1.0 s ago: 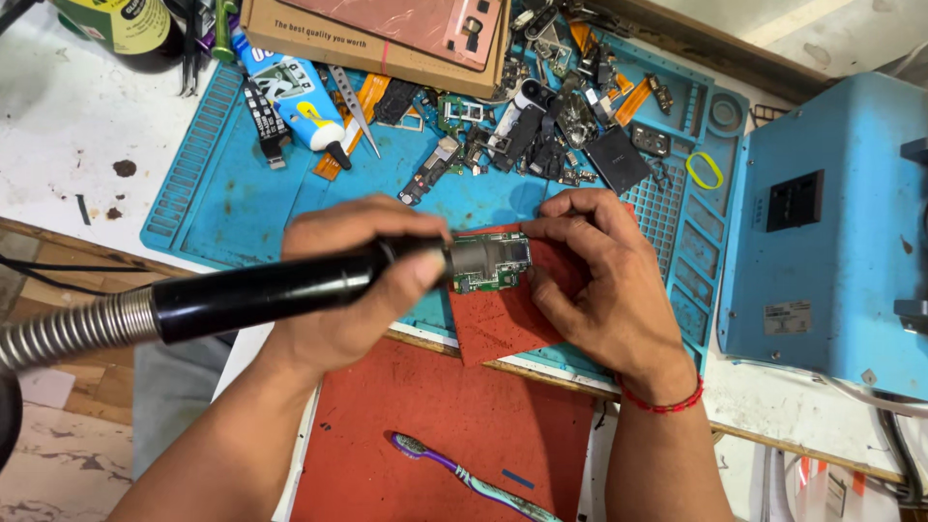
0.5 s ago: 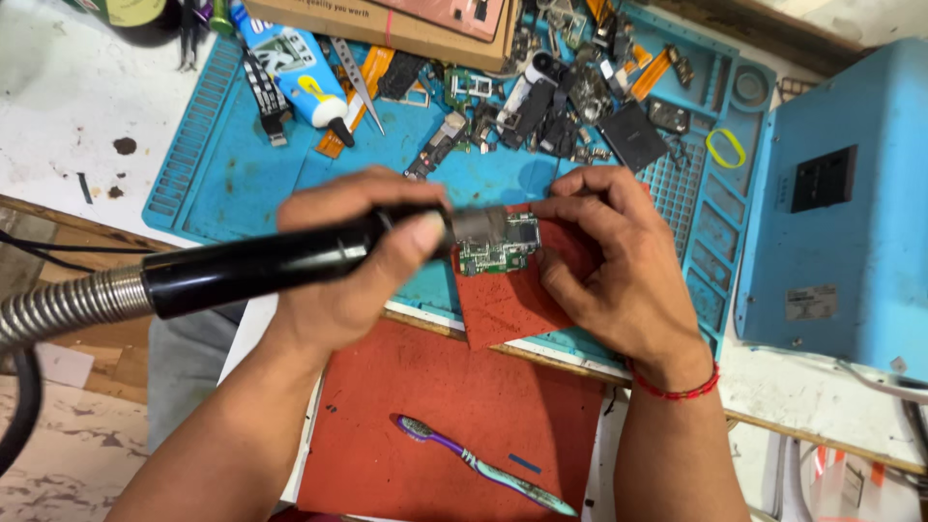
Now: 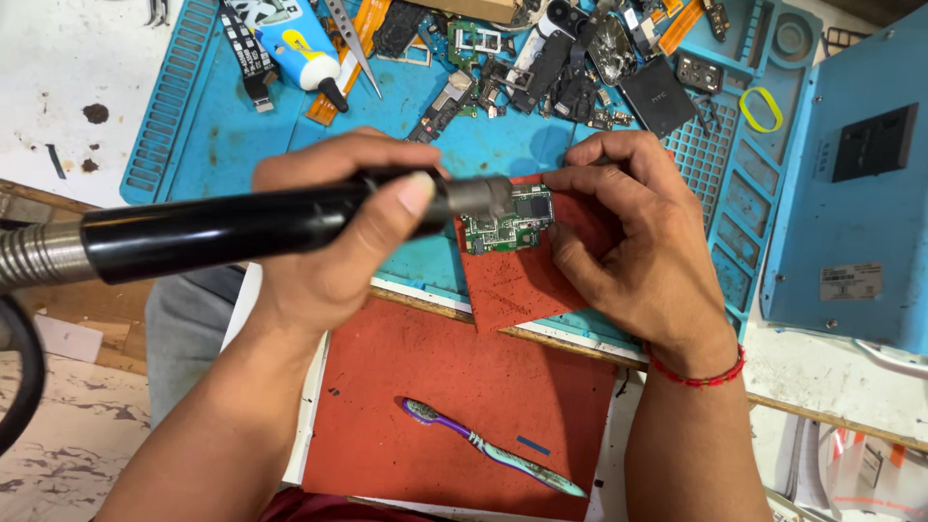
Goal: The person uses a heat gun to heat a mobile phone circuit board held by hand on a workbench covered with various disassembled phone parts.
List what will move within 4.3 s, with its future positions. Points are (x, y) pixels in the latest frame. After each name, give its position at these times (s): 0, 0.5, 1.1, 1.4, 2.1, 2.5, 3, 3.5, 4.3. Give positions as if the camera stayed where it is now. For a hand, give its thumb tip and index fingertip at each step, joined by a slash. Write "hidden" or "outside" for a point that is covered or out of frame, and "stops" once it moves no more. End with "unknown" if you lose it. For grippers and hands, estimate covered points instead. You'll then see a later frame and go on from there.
black heat gun with metal hose: (268, 225) (258, 221) (294, 247) (285, 240) (293, 236) (288, 212) (279, 203) (288, 211) (306, 221)
left hand: (429, 200)/(437, 178) (423, 197)/(433, 174) (452, 222)/(455, 187) (430, 222)/(442, 193) (424, 214)/(436, 185) (415, 175)/(428, 151) (402, 165)/(420, 141) (427, 177)/(434, 150) (441, 206)/(449, 172)

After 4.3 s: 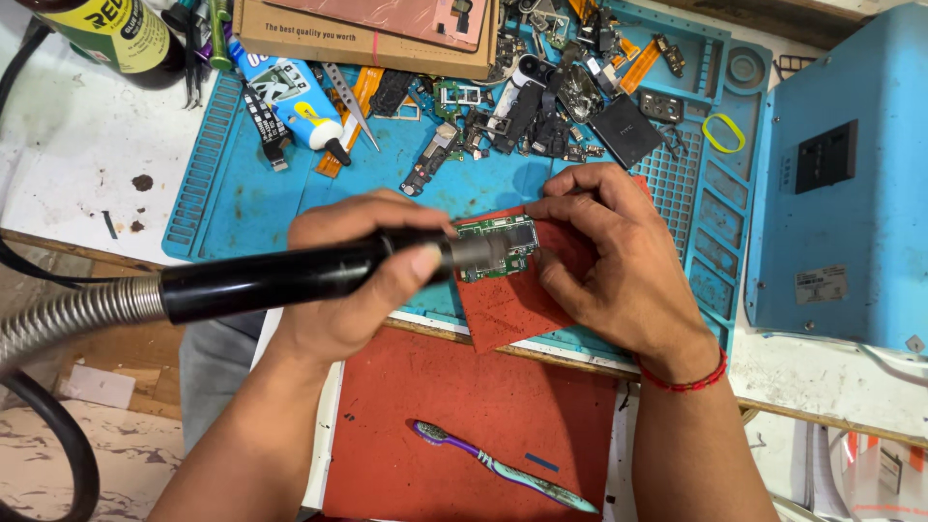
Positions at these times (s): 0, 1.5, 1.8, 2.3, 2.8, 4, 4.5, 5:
black heat gun with metal hose: (312, 276) (320, 278) (324, 280) (314, 269) (297, 261) (298, 273) (304, 280) (296, 276)
left hand: (427, 254)/(435, 223) (440, 259)/(443, 220) (445, 255)/(442, 212) (432, 241)/(434, 207) (416, 225)/(423, 200) (422, 251)/(431, 223) (417, 250)/(427, 221) (416, 243)/(424, 220)
right hand: (548, 265)/(534, 212) (545, 263)/(531, 210) (546, 264)/(532, 211) (546, 261)/(532, 208) (547, 261)/(534, 210) (548, 266)/(534, 213) (537, 285)/(524, 213) (527, 291)/(520, 221)

